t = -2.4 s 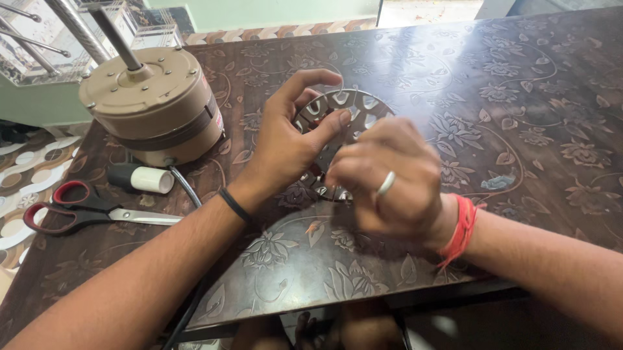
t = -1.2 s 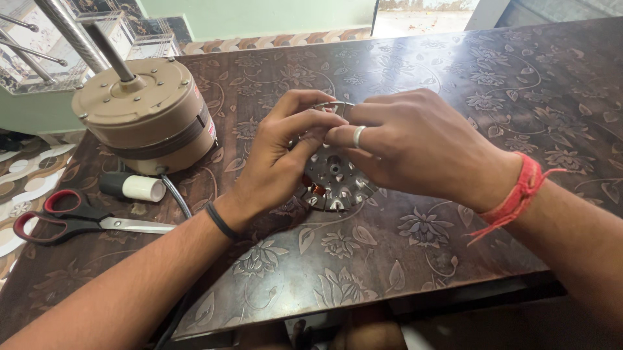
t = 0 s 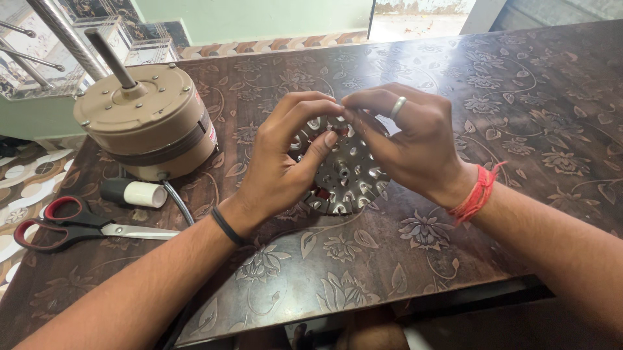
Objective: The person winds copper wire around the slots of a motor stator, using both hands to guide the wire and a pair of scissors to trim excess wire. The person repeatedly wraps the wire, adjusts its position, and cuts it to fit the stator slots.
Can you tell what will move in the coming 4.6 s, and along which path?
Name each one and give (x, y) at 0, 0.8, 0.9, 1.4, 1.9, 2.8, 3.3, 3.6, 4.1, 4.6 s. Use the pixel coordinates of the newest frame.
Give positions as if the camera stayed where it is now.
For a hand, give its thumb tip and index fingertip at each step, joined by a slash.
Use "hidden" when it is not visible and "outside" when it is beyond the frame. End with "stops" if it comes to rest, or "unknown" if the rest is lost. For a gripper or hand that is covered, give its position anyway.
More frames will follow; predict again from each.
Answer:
thin copper wire: hidden (341, 130) (341, 129) (343, 130) (352, 124) (353, 225) (337, 175) (337, 133) (338, 138) (335, 139)
left hand: (336, 136)/(339, 110) (330, 132)/(332, 102) (330, 133)/(332, 101) (328, 137)/(334, 110) (321, 138)/(339, 123) (328, 136)/(330, 137) (335, 142)/(331, 143) (331, 138)/(334, 138) (328, 136)/(331, 131) (328, 139)/(327, 140)
right hand: (345, 111)/(343, 104) (346, 131)/(353, 123) (348, 131)/(355, 122) (351, 143)/(360, 137) (356, 137)/(370, 137) (327, 205)/(334, 196) (317, 316)/(317, 293) (357, 105)/(354, 89) (348, 130)/(341, 127) (345, 134)/(332, 134)

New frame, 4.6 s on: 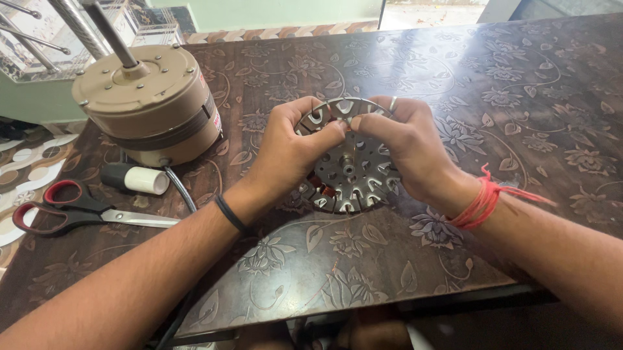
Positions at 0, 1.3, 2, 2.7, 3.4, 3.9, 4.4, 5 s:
thin copper wire: (349, 126) (353, 116) (353, 117) (351, 117) (352, 116) (352, 117) (354, 118) (359, 192)
left hand: (342, 126)/(340, 127) (344, 115)/(350, 94) (345, 122)/(347, 104) (349, 122)/(348, 100) (345, 121)/(339, 82) (346, 120)/(343, 87) (348, 116)/(327, 74) (335, 134)/(354, 142)
right hand: (360, 121)/(347, 121) (360, 118)/(351, 115) (364, 121)/(351, 116) (359, 122)/(346, 122) (359, 120)/(349, 119) (361, 122)/(351, 122) (374, 137)/(369, 120) (356, 253)/(369, 235)

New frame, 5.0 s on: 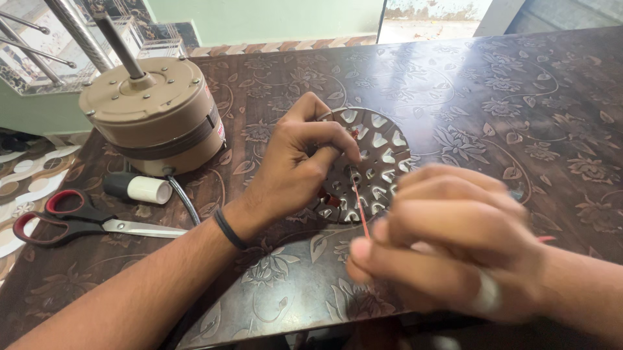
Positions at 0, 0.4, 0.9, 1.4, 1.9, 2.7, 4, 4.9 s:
round slotted metal motor stator: (357, 167) (355, 168) (353, 169) (355, 168) (357, 169) (353, 170) (343, 169) (351, 160)
thin copper wire: (361, 209) (375, 152) (359, 134) (376, 125) (365, 129) (361, 119) (359, 155) (348, 158)
left hand: (336, 150)/(355, 159) (330, 152)/(346, 160) (333, 150)/(349, 152) (351, 140)/(356, 147) (344, 139)/(352, 126) (336, 122)/(345, 107) (329, 134)/(335, 139) (344, 138)/(339, 141)
right hand: (359, 271)/(372, 253) (393, 131)/(404, 121) (372, 124)/(386, 123) (381, 110)/(393, 108) (376, 117)/(388, 129) (376, 120)/(387, 128) (356, 146)/(365, 153) (343, 296)/(348, 276)

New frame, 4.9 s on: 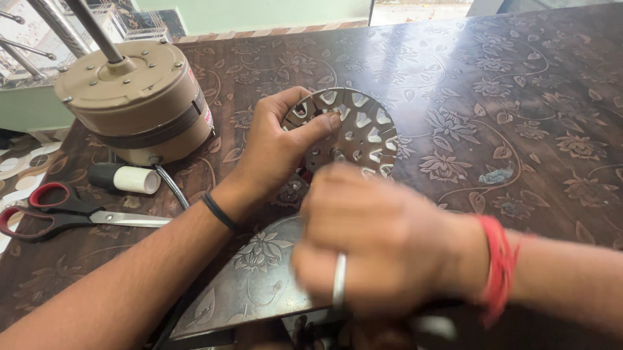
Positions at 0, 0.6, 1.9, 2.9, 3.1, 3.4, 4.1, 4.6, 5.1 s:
round slotted metal motor stator: (343, 141) (341, 149) (342, 149) (338, 149) (338, 150) (342, 141) (316, 142) (324, 141) (328, 139)
thin copper wire: (337, 136) (335, 110) (343, 116) (339, 118) (339, 117) (339, 110) (322, 105) (334, 108) (336, 106)
left hand: (335, 118)/(330, 121) (329, 115)/(328, 118) (332, 117)/(330, 120) (332, 118)/(325, 123) (328, 116)/(321, 124) (332, 113)/(324, 82) (293, 75)/(328, 57) (314, 77)/(335, 72) (320, 97)/(322, 101)
right hand: (334, 280)/(339, 260) (349, 108)/(341, 118) (356, 110)/(339, 111) (353, 113)/(343, 118) (352, 124)/(344, 120) (356, 119)/(362, 113) (343, 127)/(333, 112) (350, 113)/(340, 107) (351, 108)/(341, 103)

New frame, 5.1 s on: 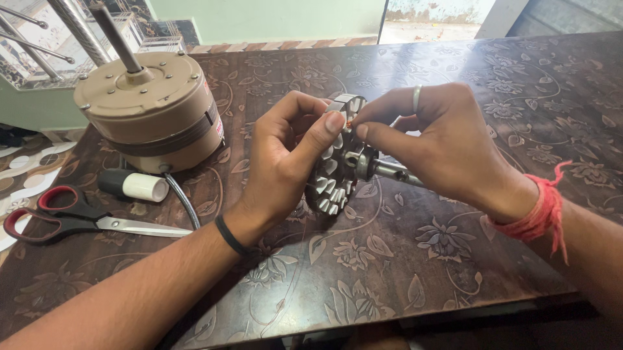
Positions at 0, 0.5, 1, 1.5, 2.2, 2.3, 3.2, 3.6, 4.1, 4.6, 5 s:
left hand: (335, 117)/(336, 120) (338, 118)/(339, 125) (336, 119)/(339, 121) (335, 125)/(340, 130) (330, 117)/(338, 123) (329, 115)/(337, 122) (341, 130)/(342, 124) (345, 143)/(343, 126) (349, 141)/(342, 127) (341, 133)/(337, 131) (346, 135)/(340, 87)
right hand: (365, 128)/(355, 123) (367, 129)/(352, 119) (378, 123)/(369, 122) (374, 124)/(352, 110) (369, 129)/(362, 117) (366, 129)/(362, 120) (365, 130)/(351, 121) (361, 133)/(354, 127) (357, 139)/(352, 131) (355, 139)/(351, 134) (355, 137)/(352, 129)

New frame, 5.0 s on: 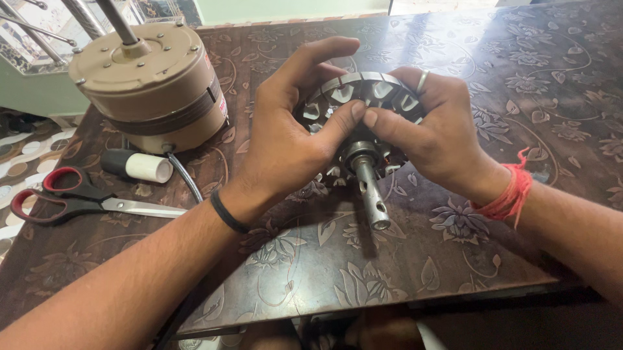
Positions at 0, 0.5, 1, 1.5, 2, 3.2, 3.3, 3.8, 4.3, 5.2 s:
round slotted metal motor stator: (360, 131) (360, 133) (361, 133) (363, 134) (365, 134) (337, 130) (337, 126) (372, 109) (375, 110) (357, 130)
thin copper wire: hidden hidden hidden hidden hidden (341, 93) (342, 92) (348, 89) (354, 87) (354, 94)
left hand: (360, 109)/(354, 53) (370, 111)/(368, 72) (364, 110)/(366, 77) (365, 113)/(366, 67) (366, 109)/(366, 84) (314, 92)/(312, 85) (313, 87)/(311, 82) (329, 78)/(338, 79) (345, 90)/(341, 64) (347, 96)/(347, 67)
right hand: (369, 112)/(365, 103) (375, 113)/(375, 101) (373, 115)/(369, 97) (377, 116)/(375, 99) (379, 117)/(377, 108) (397, 114)/(392, 112) (336, 183)/(348, 131) (383, 125)/(392, 110) (434, 86)/(418, 73) (370, 83)/(359, 86)

